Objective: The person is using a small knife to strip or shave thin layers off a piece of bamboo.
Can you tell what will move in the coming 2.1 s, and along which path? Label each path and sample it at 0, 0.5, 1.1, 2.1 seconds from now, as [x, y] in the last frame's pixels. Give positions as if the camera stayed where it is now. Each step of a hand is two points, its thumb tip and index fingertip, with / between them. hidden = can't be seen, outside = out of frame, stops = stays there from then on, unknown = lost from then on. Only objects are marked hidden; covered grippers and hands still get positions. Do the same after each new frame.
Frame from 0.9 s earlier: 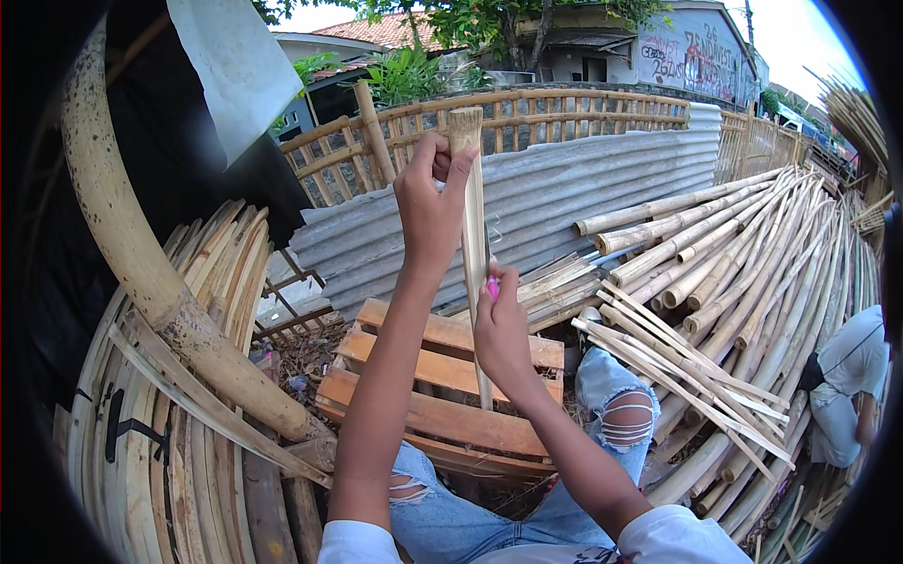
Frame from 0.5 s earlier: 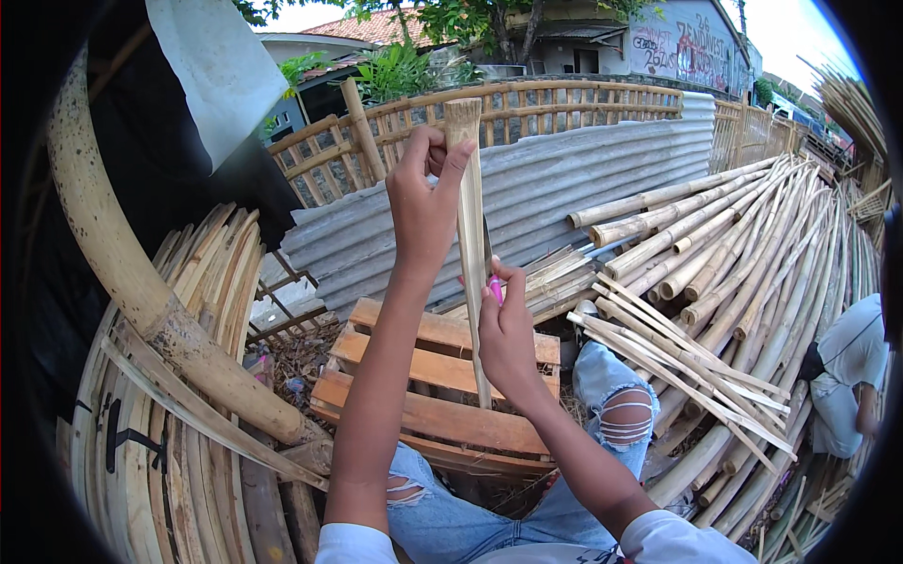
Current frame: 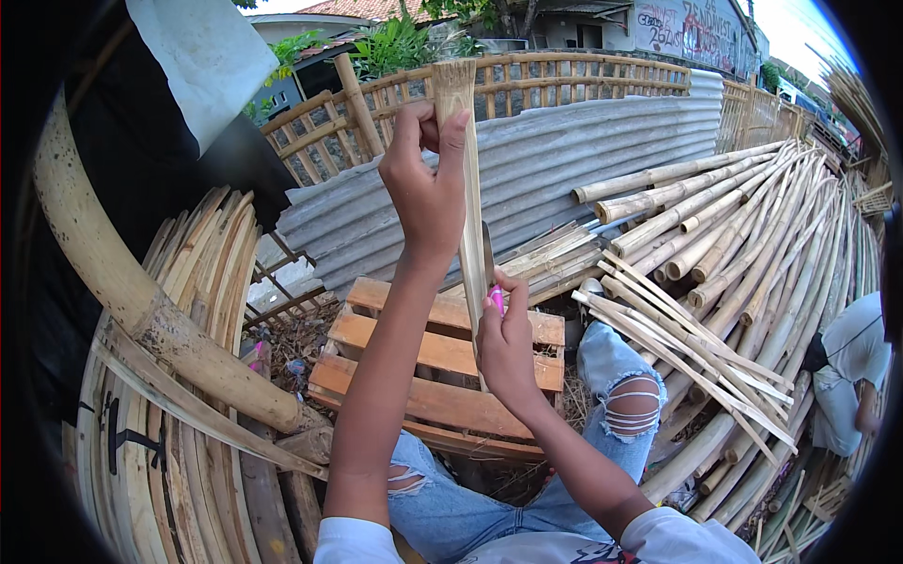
split bamboo strip: [471, 233] [452, 231] [433, 239] [437, 241]
small knife with pink handle: [492, 282] [484, 329] [479, 336] [485, 368]
left hand: [463, 110]/[447, 125] [431, 109]/[422, 122] [397, 111]/[393, 119] [406, 114]/[404, 124]
right hand: [489, 312]/[492, 295] [483, 352]/[484, 339] [481, 355]/[476, 351] [489, 370]/[487, 353]

